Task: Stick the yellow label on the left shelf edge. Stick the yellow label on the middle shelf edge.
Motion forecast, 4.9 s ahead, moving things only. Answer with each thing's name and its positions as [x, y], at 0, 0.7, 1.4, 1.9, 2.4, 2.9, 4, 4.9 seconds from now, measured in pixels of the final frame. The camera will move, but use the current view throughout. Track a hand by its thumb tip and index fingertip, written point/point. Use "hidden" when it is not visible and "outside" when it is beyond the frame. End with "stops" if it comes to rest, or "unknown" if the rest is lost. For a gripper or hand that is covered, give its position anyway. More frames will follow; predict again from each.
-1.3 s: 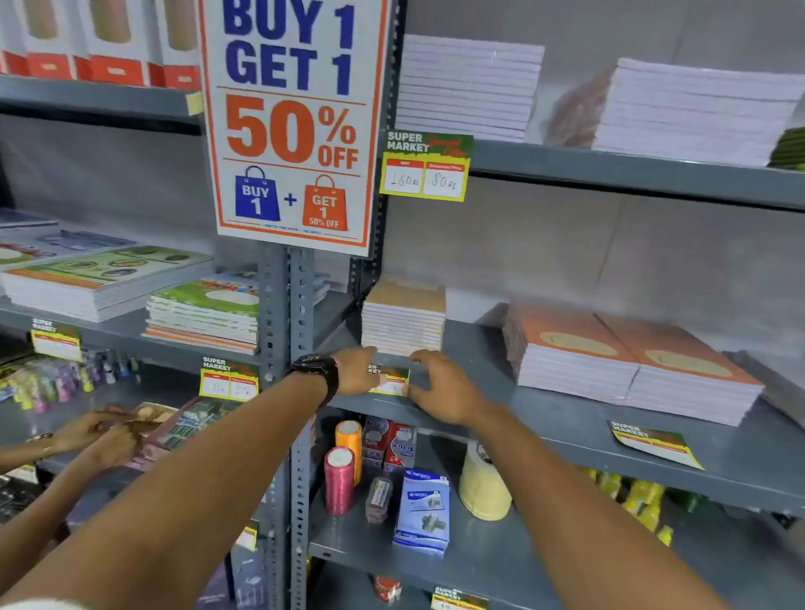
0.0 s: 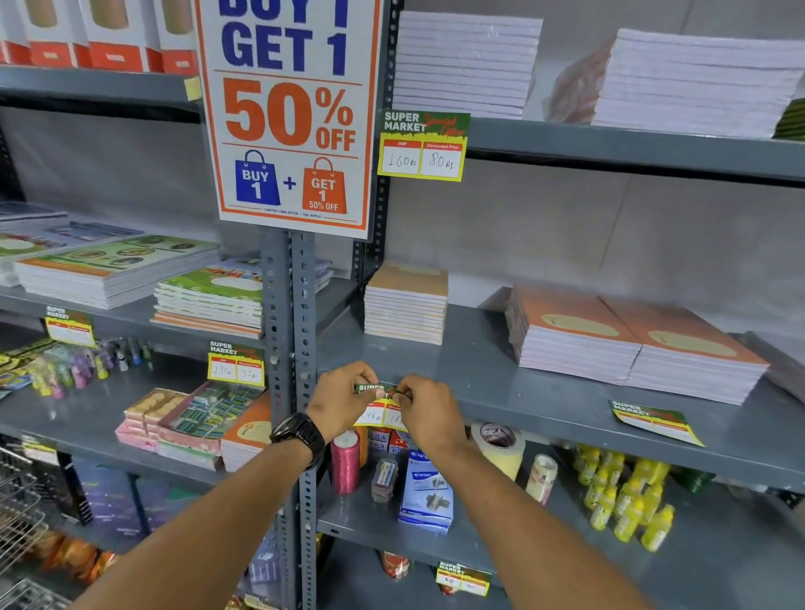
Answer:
yellow and green price label: [655, 423] [655, 423] [655, 423] [657, 423] [663, 423] [665, 425] [657, 464] [642, 460]
left hand: [382, 394]/[375, 388] [357, 377]/[365, 380] [355, 382]/[376, 382] [551, 391]/[552, 377] [659, 422]/[635, 397] [673, 413]/[675, 402] [663, 457]/[656, 437] [631, 438]/[626, 428]
right hand: [399, 392]/[399, 393] [385, 385]/[399, 380] [420, 392]/[418, 387] [690, 410]/[674, 389] [692, 429]/[689, 412] [687, 416]/[684, 409] [680, 465]/[679, 456] [648, 454]/[670, 442]

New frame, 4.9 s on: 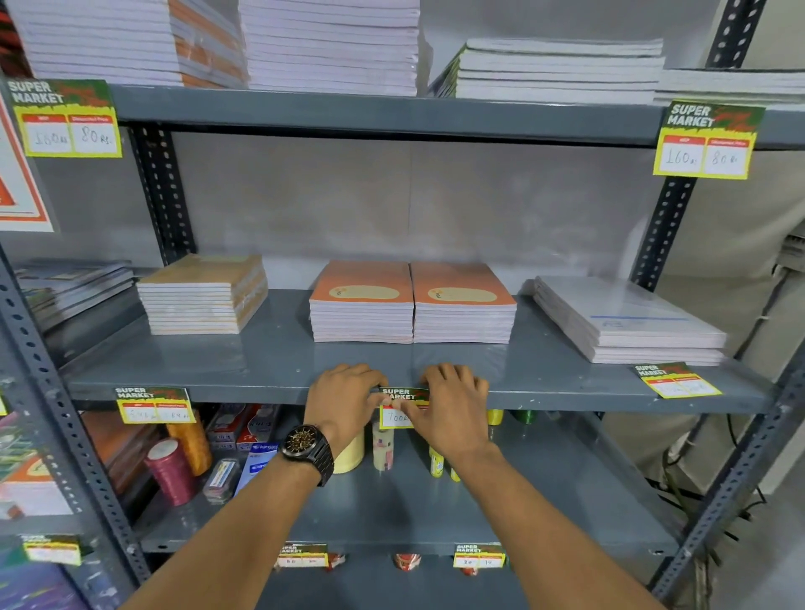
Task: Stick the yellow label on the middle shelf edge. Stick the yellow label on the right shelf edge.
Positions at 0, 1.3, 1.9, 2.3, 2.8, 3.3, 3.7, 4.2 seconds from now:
yellow and green price label: [675, 380] [686, 382] [679, 380] [704, 391] [698, 419] [695, 416] stops
left hand: [386, 392]/[385, 383] [553, 372]/[556, 364] [675, 380]/[651, 363] [680, 379]/[693, 373] [687, 406]/[678, 402] [686, 402]/[672, 399] [684, 396]/[668, 390] [682, 395]/[669, 397]
right hand: [399, 403]/[425, 387] [676, 383]/[682, 368] [698, 387]/[701, 364] [715, 380]/[716, 369] [710, 406]/[716, 402] [710, 406]/[719, 403] [710, 403]/[725, 396] [688, 407]/[701, 395]

